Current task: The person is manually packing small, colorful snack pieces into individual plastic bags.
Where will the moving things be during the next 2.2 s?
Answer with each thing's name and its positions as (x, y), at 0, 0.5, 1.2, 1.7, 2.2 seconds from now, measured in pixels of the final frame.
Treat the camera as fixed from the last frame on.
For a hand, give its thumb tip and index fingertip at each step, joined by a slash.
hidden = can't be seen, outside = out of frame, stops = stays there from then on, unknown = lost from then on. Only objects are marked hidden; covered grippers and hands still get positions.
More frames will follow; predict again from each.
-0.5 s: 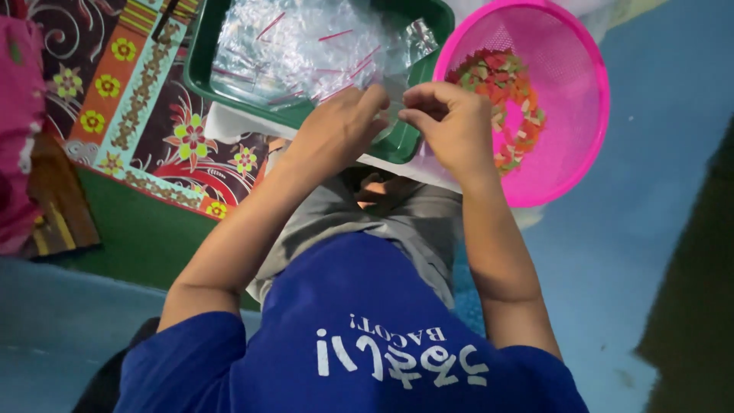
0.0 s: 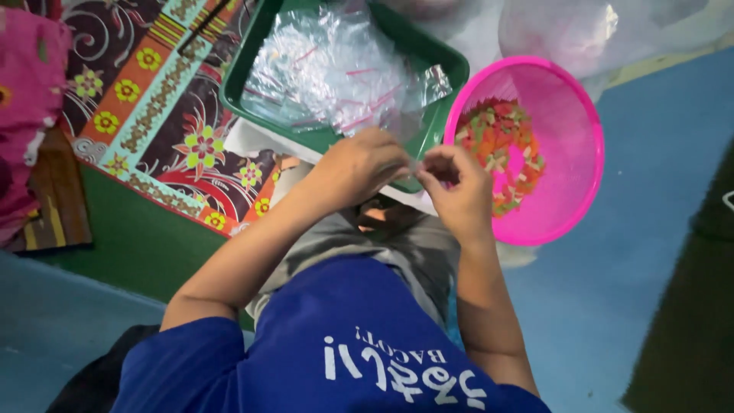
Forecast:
small clear zip bag: (413, 171) (406, 184) (408, 189) (490, 138) outside
left hand: (407, 171)/(403, 166) (400, 184)/(401, 176) (403, 182)/(403, 178) (394, 179)/(393, 164) (380, 184)/(380, 172)
right hand: (416, 175)/(427, 154) (408, 184)/(412, 177) (410, 182)/(412, 181) (519, 138)/(516, 147) outside

